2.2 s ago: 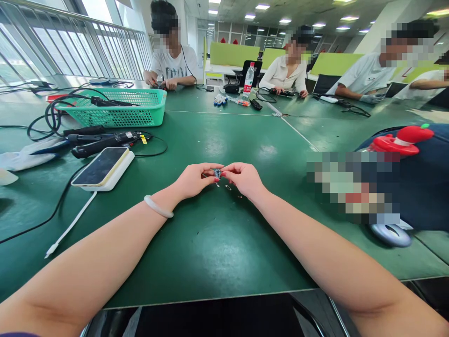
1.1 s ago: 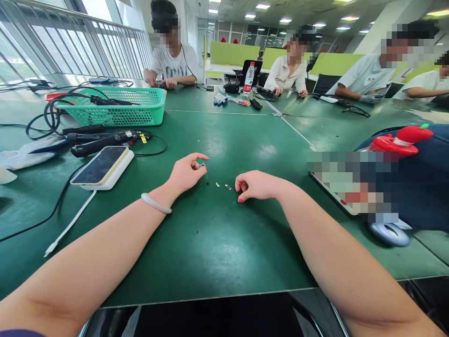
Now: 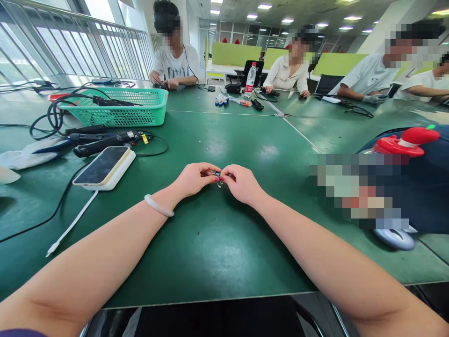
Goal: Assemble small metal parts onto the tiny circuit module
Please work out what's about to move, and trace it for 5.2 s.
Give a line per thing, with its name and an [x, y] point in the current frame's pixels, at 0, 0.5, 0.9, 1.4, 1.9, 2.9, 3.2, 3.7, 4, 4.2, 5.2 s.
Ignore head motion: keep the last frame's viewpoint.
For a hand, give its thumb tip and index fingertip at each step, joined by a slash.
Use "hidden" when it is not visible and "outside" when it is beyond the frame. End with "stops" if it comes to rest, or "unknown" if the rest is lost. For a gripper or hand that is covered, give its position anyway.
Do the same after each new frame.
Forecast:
right hand: [223, 176]/[222, 181] [222, 174]/[218, 179] [219, 186]/[220, 187] [224, 181]/[223, 184] [219, 179]/[221, 181] [227, 178]/[226, 183] [221, 182]/[222, 182] [224, 181]/[224, 185] [227, 180]/[226, 184] [227, 180]/[227, 184] [221, 176]/[218, 178]

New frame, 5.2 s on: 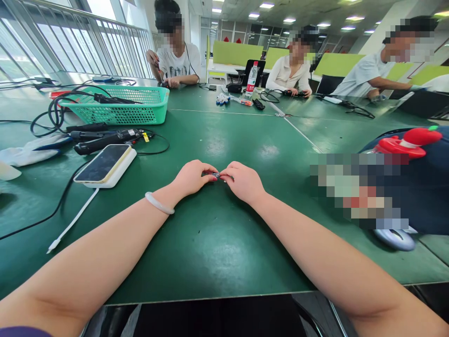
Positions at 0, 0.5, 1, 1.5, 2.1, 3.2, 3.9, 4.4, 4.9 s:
left hand: [217, 177]/[218, 175] [218, 176]/[219, 173] [218, 174]/[219, 172] [219, 176]/[221, 166] [218, 175]/[218, 170] [221, 186]/[219, 179] [220, 179]/[224, 172] [214, 172]/[220, 166] [158, 160]/[158, 159]
right hand: [222, 174]/[219, 177] [222, 173]/[219, 175] [225, 173]/[219, 172] [224, 174]/[221, 174] [227, 179]/[225, 178] [223, 177]/[221, 182] [220, 179]/[223, 179] [218, 179]/[221, 178] [225, 176]/[227, 182]

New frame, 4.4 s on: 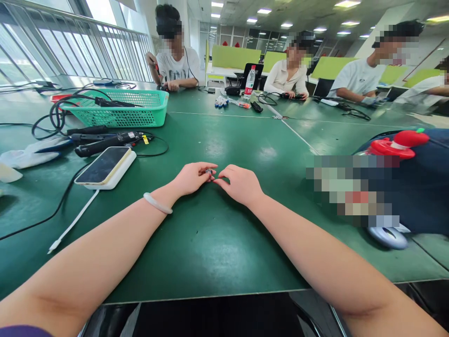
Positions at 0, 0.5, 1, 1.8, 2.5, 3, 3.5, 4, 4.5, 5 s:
left hand: [212, 174]/[218, 167] [157, 162]/[157, 161] [158, 159]/[160, 159] [194, 165]/[200, 166] [155, 151]/[158, 154] [220, 172]/[226, 177] [215, 167]/[219, 172] [211, 163]/[219, 167] [207, 164]/[216, 161] [210, 171]/[215, 165]
right hand: [216, 180]/[219, 180] [223, 177]/[224, 184] [224, 177]/[224, 183] [222, 180]/[222, 184] [221, 183]/[220, 184] [231, 179]/[246, 194] [223, 186]/[230, 190] [215, 190]/[214, 193] [205, 192]/[203, 191] [218, 181]/[216, 180]

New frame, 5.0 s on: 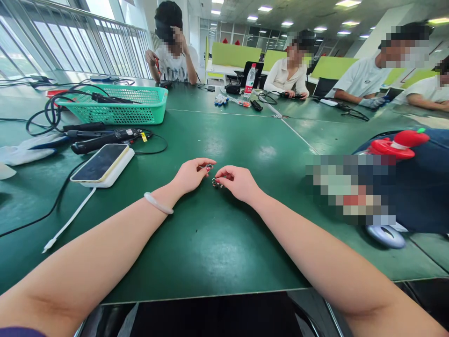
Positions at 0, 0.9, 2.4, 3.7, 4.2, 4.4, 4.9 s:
tiny circuit module: [209, 168] [218, 172] [218, 174] [219, 174] [219, 176] [209, 172] [212, 170]
left hand: [209, 169]/[215, 163] [219, 179]/[223, 166] [216, 179]/[225, 160] [219, 181]/[224, 158] [219, 178]/[225, 161] [209, 172]/[217, 167] [214, 173]/[220, 167]
right hand: [217, 180]/[216, 179] [221, 170]/[223, 174] [220, 174]/[219, 179] [221, 170]/[224, 178] [224, 168]/[224, 180] [224, 183]/[223, 184] [224, 186]/[226, 189]

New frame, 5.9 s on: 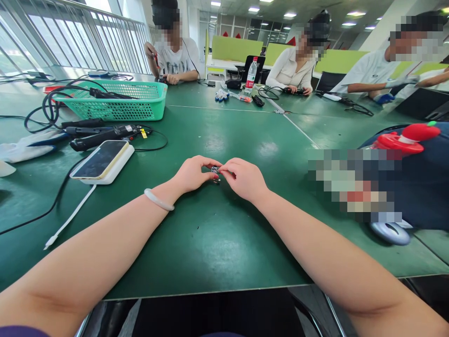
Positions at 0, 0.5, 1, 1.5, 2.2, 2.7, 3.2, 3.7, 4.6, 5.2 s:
right hand: [223, 171]/[218, 173] [219, 179]/[218, 182] [218, 180]/[217, 183] [221, 172]/[219, 176] [221, 172]/[219, 176] [226, 176]/[222, 179] [223, 171]/[222, 174] [223, 167]/[224, 173] [225, 167]/[218, 164] [216, 180]/[223, 187]

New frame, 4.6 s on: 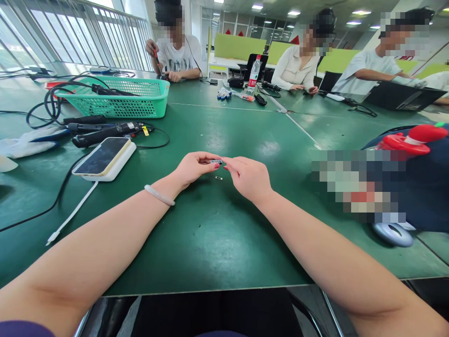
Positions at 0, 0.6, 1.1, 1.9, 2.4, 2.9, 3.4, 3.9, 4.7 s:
tiny circuit module: [217, 162] [214, 164] [214, 165] [216, 169] [218, 172] [219, 168] [217, 166] [193, 155] hidden
left hand: [222, 167]/[222, 159] [220, 170]/[218, 161] [219, 172]/[219, 162] [219, 176]/[220, 167] [223, 179]/[223, 171] [222, 175]/[224, 166] [227, 171]/[230, 164] [201, 158]/[201, 149] [157, 155]/[153, 154]
right hand: [228, 165]/[221, 163] [219, 179]/[225, 186] [221, 175]/[220, 179] [232, 169]/[231, 173] [227, 169]/[224, 173] [226, 170]/[225, 168] [222, 172]/[224, 171] [223, 168]/[223, 172] [227, 168]/[228, 176]

